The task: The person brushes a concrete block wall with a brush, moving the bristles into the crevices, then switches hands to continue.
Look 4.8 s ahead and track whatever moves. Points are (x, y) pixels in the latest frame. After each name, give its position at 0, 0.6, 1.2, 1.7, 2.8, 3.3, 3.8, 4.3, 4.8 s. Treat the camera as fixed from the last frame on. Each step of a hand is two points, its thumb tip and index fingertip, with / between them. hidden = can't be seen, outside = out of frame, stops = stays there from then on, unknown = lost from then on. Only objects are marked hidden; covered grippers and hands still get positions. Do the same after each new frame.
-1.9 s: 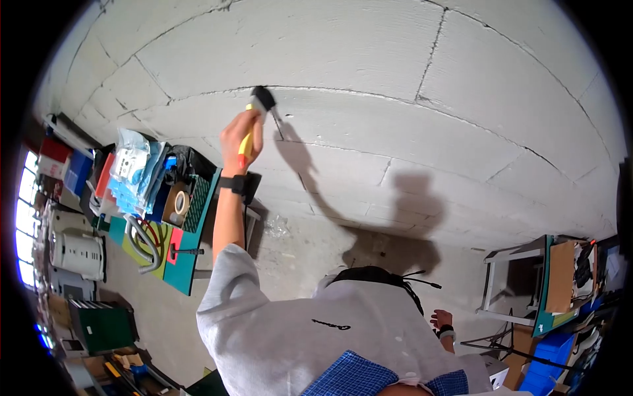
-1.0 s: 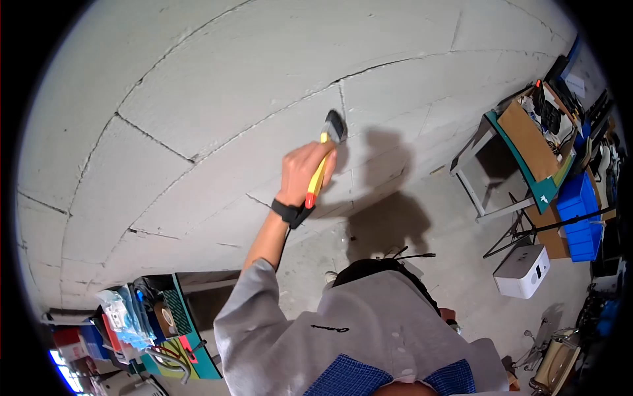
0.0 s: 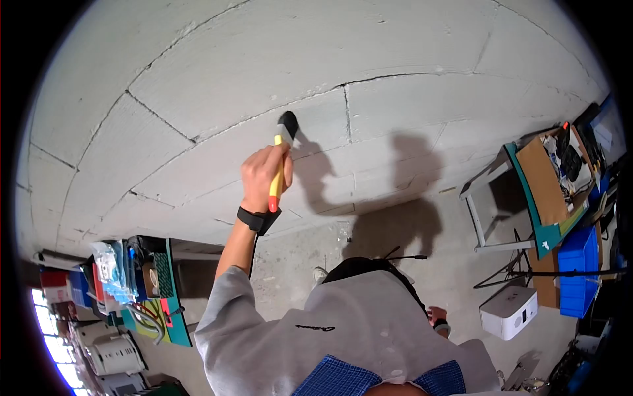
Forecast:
yellow-handled paintbrush with black bristles: (280, 151) (252, 165) (213, 185) (182, 199) (148, 216) (139, 218) (198, 207) (333, 150) (324, 151)
left hand: (287, 149)/(287, 145) (259, 162)/(258, 159) (219, 182)/(217, 179) (184, 194)/(183, 192) (150, 211)/(150, 208) (141, 215)/(140, 212) (201, 203)/(203, 200) (338, 150)/(340, 150) (331, 149)/(331, 148)
right hand: (431, 303)/(427, 302) (437, 285)/(432, 285) (421, 286)/(419, 287) (420, 287)/(418, 287) (395, 283)/(393, 284) (392, 287)/(389, 288) (410, 287)/(407, 287) (427, 310)/(424, 309) (437, 283)/(433, 282)

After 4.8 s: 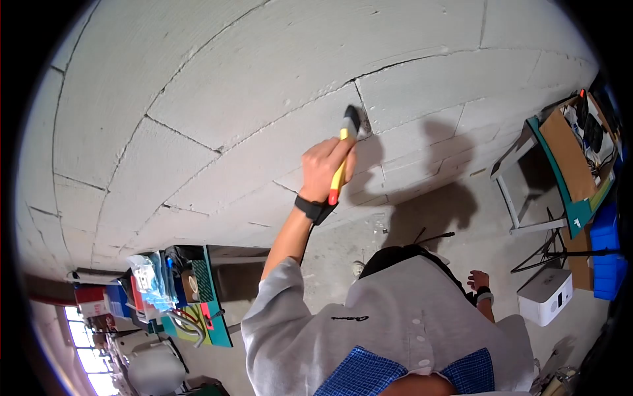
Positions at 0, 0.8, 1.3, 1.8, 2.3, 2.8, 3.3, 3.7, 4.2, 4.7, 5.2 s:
yellow-handled paintbrush with black bristles: (343, 147) (316, 155) (301, 160) (302, 163) (292, 174) (269, 189) (243, 199) (213, 213) (203, 218) (197, 221) (192, 223)
left hand: (349, 144)/(350, 143) (322, 153)/(322, 151) (307, 156)/(306, 154) (308, 162)/(307, 159) (292, 172)/(291, 171) (272, 187)/(271, 184) (246, 195)/(245, 194) (216, 207)/(214, 205) (205, 214)/(204, 212) (200, 217)/(198, 216) (196, 222)/(194, 219)
right hand: (473, 269)/(469, 269) (467, 275)/(464, 274) (464, 272)/(461, 272) (466, 272)/(462, 272) (464, 272)/(461, 273) (459, 265)/(458, 266) (457, 264)/(454, 264) (455, 265)/(453, 266) (446, 267)/(444, 267) (425, 270)/(423, 270) (421, 273)/(420, 273)

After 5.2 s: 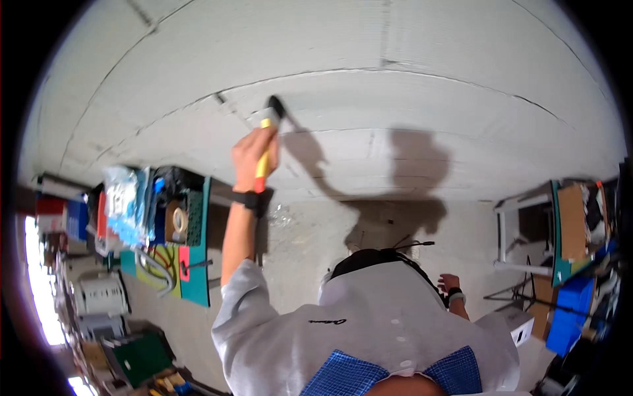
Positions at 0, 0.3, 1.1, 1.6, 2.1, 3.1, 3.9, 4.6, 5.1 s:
yellow-handled paintbrush with black bristles: (266, 135) (233, 141) (492, 150) (469, 144) (445, 141) (399, 135) (362, 141) (343, 139) (273, 146)
left hand: (274, 135)/(274, 130) (237, 139)/(236, 134) (495, 153)/(497, 151) (472, 144)/(474, 142) (446, 142)/(452, 138) (403, 136)/(407, 130) (368, 140)/(371, 136) (346, 140)/(350, 135) (280, 145)/(281, 140)
right hand: (442, 272)/(439, 272) (443, 273)/(439, 273) (453, 306)/(449, 305) (465, 297)/(461, 295) (464, 306)/(461, 305) (466, 285)/(464, 285) (463, 278)/(460, 278) (458, 275)/(455, 274) (442, 279)/(440, 279)

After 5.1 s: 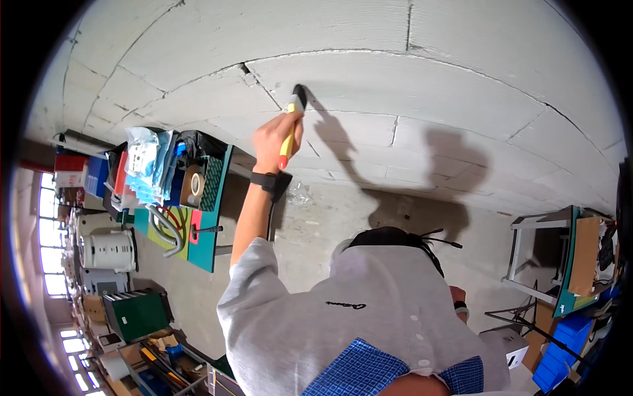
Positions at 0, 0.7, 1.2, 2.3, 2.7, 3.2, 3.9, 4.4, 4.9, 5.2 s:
yellow-handled paintbrush with black bristles: (291, 119) (313, 134) (443, 141) (505, 154) (463, 138) (396, 123) (340, 125) (278, 122) (270, 120) (286, 126)
left hand: (298, 118)/(299, 114) (321, 131)/(322, 129) (450, 142)/(451, 141) (507, 156)/(510, 154) (467, 140)/(470, 138) (401, 122)/(405, 118) (345, 125)/(347, 122) (286, 119)/(287, 116) (275, 119)/(276, 113) (291, 121)/(292, 118)
right hand: (447, 284)/(445, 284) (447, 285)/(444, 285) (449, 309)/(445, 307) (463, 307)/(460, 304) (466, 299)/(464, 298) (466, 293)/(463, 292) (463, 289)/(460, 288) (454, 284)/(451, 284) (453, 282)/(449, 281) (456, 287)/(452, 285)

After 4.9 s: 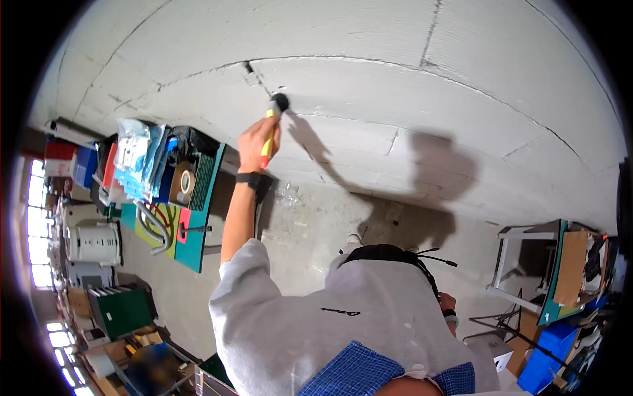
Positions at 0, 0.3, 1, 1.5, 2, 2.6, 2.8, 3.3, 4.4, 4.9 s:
yellow-handled paintbrush with black bristles: (271, 123) (288, 131) (496, 177) (480, 170) (434, 156) (396, 151) (396, 146) (372, 143) (273, 138) (263, 133)
left hand: (276, 122)/(277, 116) (293, 126)/(294, 122) (498, 182)/(500, 180) (483, 174)/(485, 173) (437, 161)/(441, 156) (397, 153)/(402, 148) (396, 149)/(402, 143) (373, 145)/(380, 140) (280, 137)/(280, 132) (270, 132)/(269, 126)
right hand: (440, 290)/(437, 289) (443, 294)/(439, 293) (429, 334)/(426, 331) (457, 315)/(454, 312) (451, 312)/(447, 311) (458, 295)/(455, 293) (454, 296)/(452, 295) (451, 294)/(449, 294) (435, 292)/(432, 290) (438, 288)/(434, 286)

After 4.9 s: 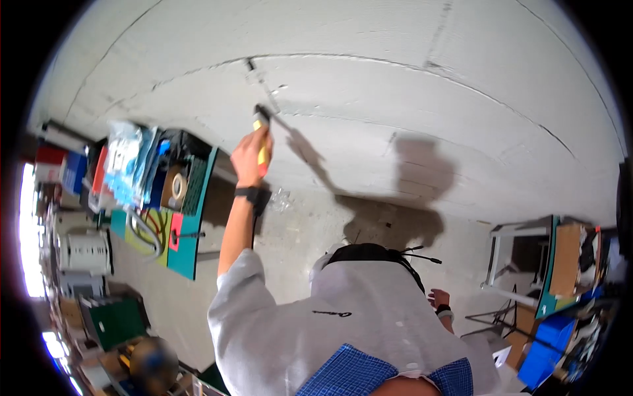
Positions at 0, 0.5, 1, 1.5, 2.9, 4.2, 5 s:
yellow-handled paintbrush with black bristles: (260, 134) (359, 175) (448, 215) (521, 293) (598, 222) (599, 211) (590, 216)
left hand: (267, 132)/(265, 126) (368, 177)/(368, 169) (457, 219)/(455, 212) (515, 286)/(518, 281) (433, 220)/(429, 219) (468, 268)/(464, 264) (426, 290)/(426, 285)
right hand: (434, 287)/(430, 286) (447, 306)/(444, 304) (507, 294)/(508, 285) (523, 298)/(536, 284) (597, 231)/(598, 224) (596, 221)/(599, 213) (590, 222)/(591, 216)

